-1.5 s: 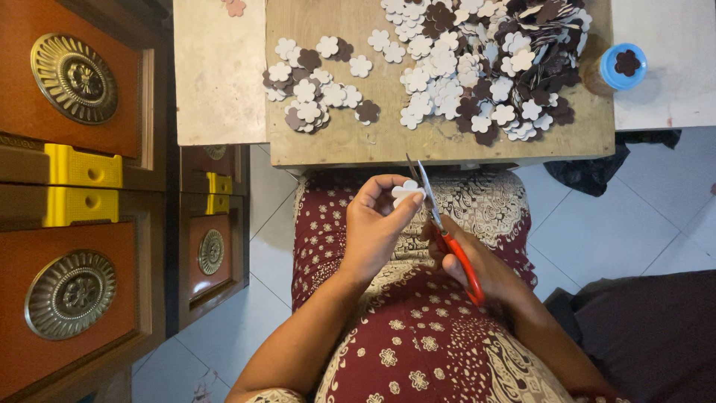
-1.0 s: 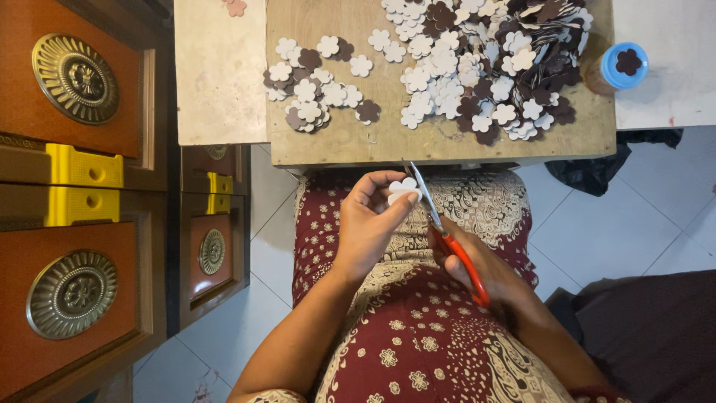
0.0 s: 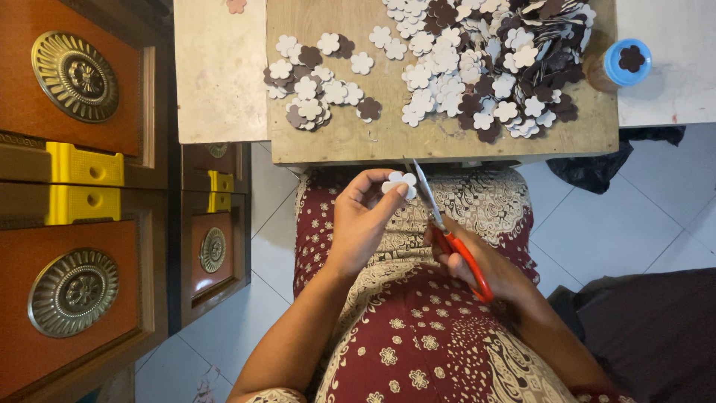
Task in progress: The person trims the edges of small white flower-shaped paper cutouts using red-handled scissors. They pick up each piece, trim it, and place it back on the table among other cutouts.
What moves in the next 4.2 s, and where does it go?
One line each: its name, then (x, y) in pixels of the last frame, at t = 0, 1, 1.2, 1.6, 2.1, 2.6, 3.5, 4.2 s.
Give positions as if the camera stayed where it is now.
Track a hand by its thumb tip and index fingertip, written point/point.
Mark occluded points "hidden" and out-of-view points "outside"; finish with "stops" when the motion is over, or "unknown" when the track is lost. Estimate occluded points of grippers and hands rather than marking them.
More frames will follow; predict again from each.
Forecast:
white paper flower cutout: (399, 186) (401, 189) (400, 189) (402, 187) (401, 186) (401, 188) (427, 196) (425, 200)
left hand: (400, 188)/(398, 177) (405, 191)/(399, 181) (405, 191)/(399, 181) (403, 192)/(399, 180) (401, 187)/(396, 178) (402, 188)/(398, 178) (426, 196)/(419, 200) (425, 195)/(423, 195)
right hand: (456, 262)/(430, 244) (455, 265)/(431, 247) (455, 266)/(433, 246) (453, 265)/(436, 250) (453, 266)/(442, 255) (453, 261)/(439, 255) (451, 257)/(424, 237) (455, 264)/(427, 208)

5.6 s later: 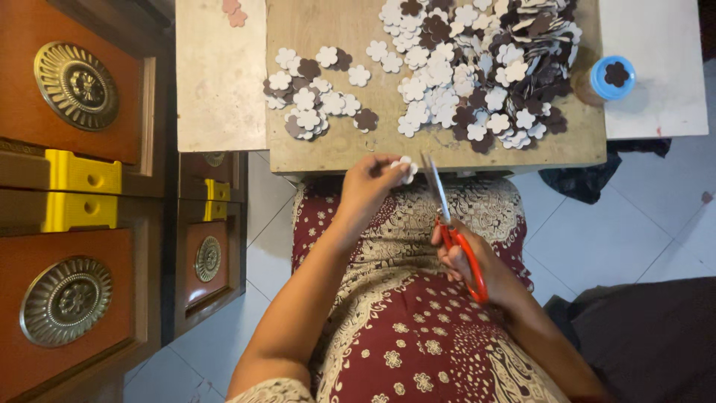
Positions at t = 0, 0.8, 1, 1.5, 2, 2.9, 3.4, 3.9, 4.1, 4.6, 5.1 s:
red-handled scissors: (450, 227) (433, 232) (428, 231) (446, 212) (441, 234) (442, 244) (441, 245) (441, 243) (441, 242) (449, 235) (450, 235)
white paper flower cutout: (405, 169) (382, 149) (376, 144) (361, 131) stops
white and brown paper flower cutout: (366, 120) (366, 120) (375, 124) (398, 135) (410, 189) (409, 192) (410, 194) (410, 192) (410, 192) (427, 200) (435, 202)
left hand: (409, 160)/(406, 153) (368, 118)/(360, 103) (364, 110)/(358, 100) (390, 137)/(392, 119) (405, 191)/(407, 171) (405, 195)/(402, 176) (406, 197)/(403, 178) (405, 193)/(403, 176) (406, 192)/(401, 172) (421, 200)/(409, 188) (429, 206)/(415, 201)
right hand: (455, 250)/(436, 246) (432, 248)/(430, 251) (424, 243)/(423, 251) (446, 232)/(423, 220) (452, 266)/(416, 235) (453, 274)/(419, 244) (451, 278)/(424, 250) (457, 276)/(434, 257) (454, 275)/(429, 242) (464, 268)/(423, 237) (462, 270)/(426, 234)

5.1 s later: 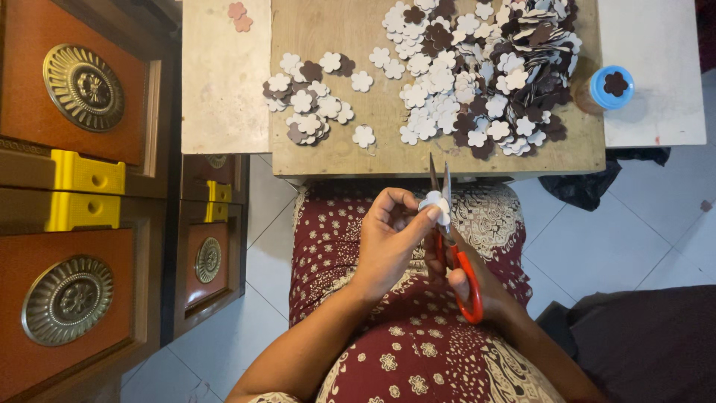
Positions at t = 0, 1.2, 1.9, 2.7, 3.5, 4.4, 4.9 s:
white and brown paper flower cutout: (435, 207) (423, 211) (410, 207) (412, 202) (408, 198) (402, 190) (401, 192)
left hand: (429, 211)/(416, 206) (420, 208)/(422, 195) (412, 203)/(409, 183) (421, 204)/(410, 185) (414, 205)/(405, 182) (400, 194)/(392, 175) (395, 189)/(388, 171)
right hand: (462, 275)/(426, 238) (457, 275)/(427, 242) (461, 280)/(435, 257) (452, 273)/(427, 247) (457, 273)/(433, 257) (450, 278)/(437, 267) (445, 278)/(438, 268)

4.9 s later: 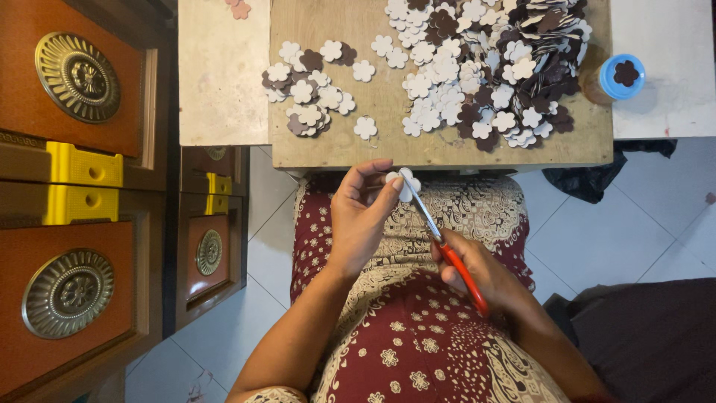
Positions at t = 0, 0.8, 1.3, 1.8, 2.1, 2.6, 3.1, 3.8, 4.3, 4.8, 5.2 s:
red-handled scissors: (441, 241) (453, 231) (450, 231) (448, 234) (449, 233) (453, 233) (448, 235) stops
white and brown paper flower cutout: (403, 185) (436, 195) (430, 194) (419, 198) (423, 202) (413, 201) (418, 206) (418, 207) (413, 203) (406, 196) (412, 188)
left hand: (397, 182)/(390, 164) (430, 202)/(419, 192) (423, 199)/(411, 190) (418, 194)/(408, 185) (423, 198)/(415, 189) (413, 196)/(405, 184) (418, 202)/(411, 189) (418, 201)/(412, 190) (413, 198)/(407, 184) (406, 190)/(398, 174) (420, 191)/(407, 171)
right hand: (447, 272)/(440, 262) (464, 262)/(430, 241) (462, 262)/(434, 247) (461, 270)/(432, 246) (458, 267)/(427, 241) (465, 266)/(434, 244) (458, 268)/(429, 240) (461, 271)/(435, 251) (462, 270)/(437, 250) (460, 271)/(441, 257) (454, 265)/(434, 245)

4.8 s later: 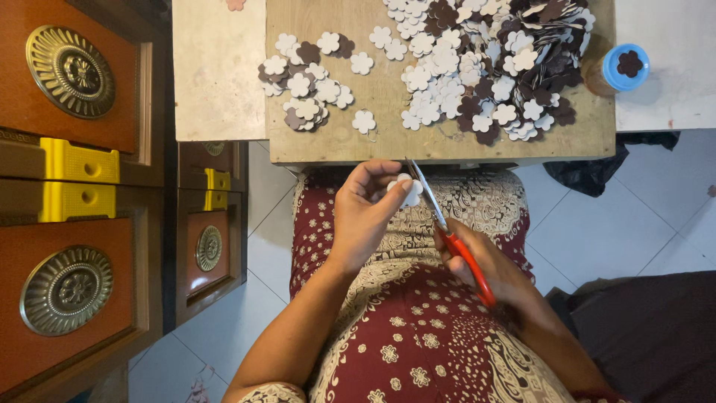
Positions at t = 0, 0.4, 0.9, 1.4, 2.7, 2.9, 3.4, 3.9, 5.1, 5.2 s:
white and brown paper flower cutout: (405, 190) (412, 182) (414, 187) (408, 183) (410, 183) (408, 182) (407, 182) (426, 188) (434, 197) (434, 200)
left hand: (405, 185)/(397, 169) (420, 185)/(407, 165) (423, 191)/(413, 169) (414, 189)/(403, 166) (413, 194)/(399, 165) (408, 192)/(395, 163) (399, 183)/(387, 156) (418, 189)/(414, 176) (433, 196)/(428, 182) (433, 198)/(430, 185)
right hand: (460, 266)/(441, 252) (454, 260)/(434, 240) (457, 258)/(430, 236) (461, 262)/(438, 245) (457, 266)/(434, 247) (453, 265)/(436, 252) (451, 269)/(439, 254) (459, 256)/(419, 233) (460, 264)/(426, 233) (462, 264)/(427, 226)

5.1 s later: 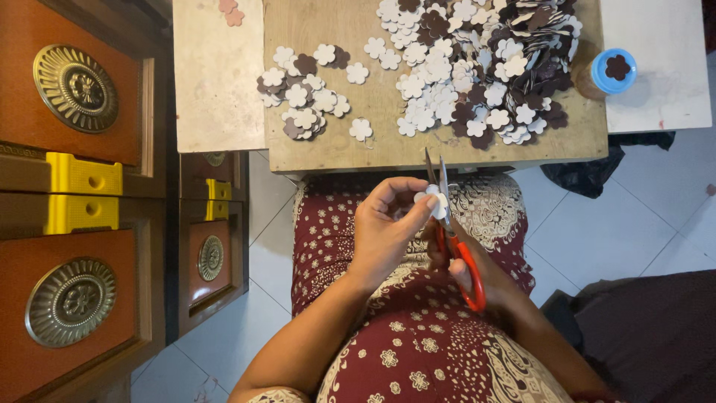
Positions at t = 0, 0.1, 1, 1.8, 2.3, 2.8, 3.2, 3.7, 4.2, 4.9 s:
white and brown paper flower cutout: (432, 201) (432, 204) (420, 204) (406, 192) (410, 197) (405, 193) (409, 191) (406, 189) (403, 188) (410, 192)
left hand: (430, 200)/(426, 187) (431, 202)/(427, 190) (417, 201)/(412, 183) (416, 193)/(403, 171) (420, 199)/(408, 176) (413, 199)/(400, 173) (414, 196)/(399, 171) (410, 197)/(391, 165) (401, 192)/(377, 158) (408, 193)/(382, 153)
right hand: (459, 267)/(426, 237) (461, 266)/(426, 231) (461, 271)/(432, 252) (453, 270)/(431, 251) (459, 268)/(426, 240) (460, 271)/(436, 256) (454, 267)/(426, 244) (460, 270)/(434, 253) stops

